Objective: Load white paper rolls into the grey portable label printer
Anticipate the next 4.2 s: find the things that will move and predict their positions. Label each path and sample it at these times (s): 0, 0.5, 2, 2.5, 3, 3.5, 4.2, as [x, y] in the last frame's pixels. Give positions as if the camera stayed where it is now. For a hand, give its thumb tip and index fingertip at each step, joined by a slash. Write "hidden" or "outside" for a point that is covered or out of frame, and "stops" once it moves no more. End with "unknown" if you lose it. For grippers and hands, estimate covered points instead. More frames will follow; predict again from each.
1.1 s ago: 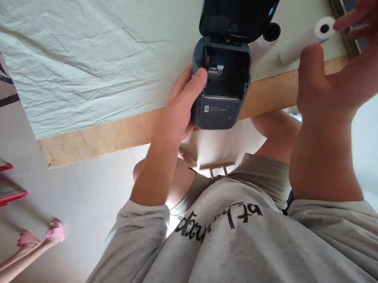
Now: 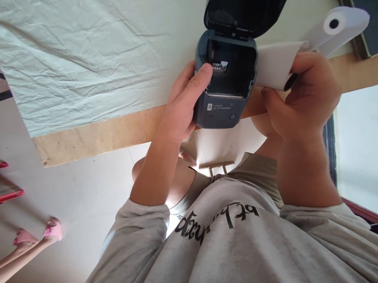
white paper roll with wide black core: [279, 69] [275, 79] [249, 49] [229, 78] [230, 87] [228, 88] [227, 109]
left hand: [211, 52]/[222, 69] [212, 57]/[221, 71] [210, 59]/[228, 66] [216, 63]/[221, 69] [230, 98]/[220, 55] [227, 98]/[215, 54] [230, 80]/[219, 61]
right hand: [270, 93]/[275, 73] [269, 96]/[271, 69] [250, 78]/[255, 48] [241, 88]/[235, 83] [243, 100]/[259, 63] unknown

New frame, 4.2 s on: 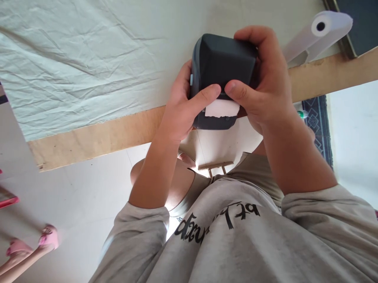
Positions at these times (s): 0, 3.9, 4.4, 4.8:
grey portable label printer: [222, 82] [214, 52] [210, 67] [209, 65]
white paper roll with wide black core: [222, 108] [210, 92] [209, 101] [204, 96]
right hand: [227, 95]/[235, 40] [225, 73]/outside [221, 81]/[231, 3] [215, 97]/[229, 4]

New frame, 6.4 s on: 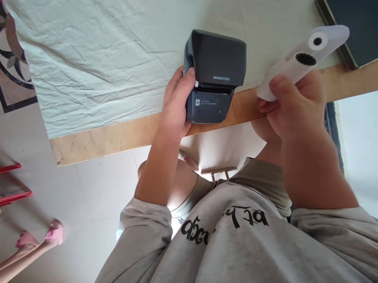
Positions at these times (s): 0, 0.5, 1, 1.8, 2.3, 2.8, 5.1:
grey portable label printer: [213, 79] [214, 79] [212, 78] [212, 79] [212, 80] [209, 78] [203, 76]
white paper roll with narrow core: [308, 46] [308, 46] [308, 46] [305, 57] [270, 72] [216, 94] [206, 94]
white paper roll with wide black core: [286, 75] [263, 70] stops
left hand: [194, 64]/[206, 71] [194, 65]/[207, 71] [195, 66]/[200, 72] [194, 65]/[205, 73] [195, 66]/[203, 74] [194, 68]/[197, 77] [206, 89]/[186, 49]
right hand: [271, 81]/[273, 75] [263, 84]/[266, 44] [309, 64]/[351, 8] [291, 75]/[308, 36] unknown

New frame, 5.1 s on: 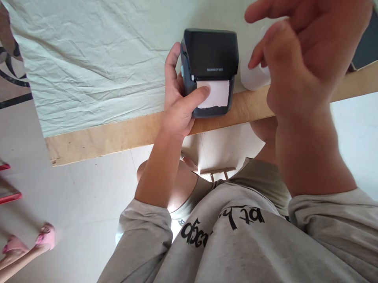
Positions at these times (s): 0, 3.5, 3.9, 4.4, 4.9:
grey portable label printer: [209, 74] [216, 81] stops
white paper roll with narrow core: [213, 91] hidden hidden [310, 54] [310, 54]
left hand: [211, 87]/[192, 47] [198, 64]/[210, 66] [199, 62]/[216, 62] [200, 62]/[215, 62] [201, 64]/[208, 64]

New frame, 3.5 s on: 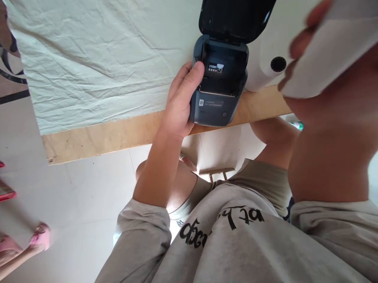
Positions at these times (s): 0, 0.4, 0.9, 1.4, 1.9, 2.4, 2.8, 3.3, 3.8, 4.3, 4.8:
white paper roll with wide black core: [267, 69] [267, 69] [267, 69] [263, 78] [267, 81] [253, 84] [260, 85] [279, 89] [271, 87] [263, 86] [281, 79]

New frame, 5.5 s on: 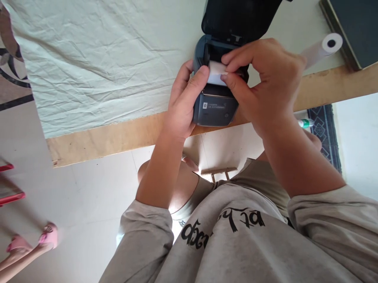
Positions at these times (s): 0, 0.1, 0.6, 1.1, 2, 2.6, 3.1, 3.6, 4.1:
white paper roll with wide black core: [219, 75] [217, 77] [227, 88] [225, 104] [223, 107] [221, 92] [222, 85] [221, 88] [284, 75]
left hand: [204, 63]/[210, 64] [203, 65]/[210, 66] [227, 94]/[216, 65] [221, 97]/[212, 58] [193, 65]/[215, 68] [206, 67]/[211, 79] [206, 69]/[211, 81] [205, 66]/[211, 74] [197, 65]/[207, 62]
right hand: [229, 78]/[228, 76] [233, 78]/[232, 83] [267, 72]/[277, 38] [254, 71]/[248, 40] [241, 90]/[246, 35] [280, 48]/[289, 10] [243, 73]/[235, 59] [229, 91]/[221, 71] [263, 78]/[275, 77]

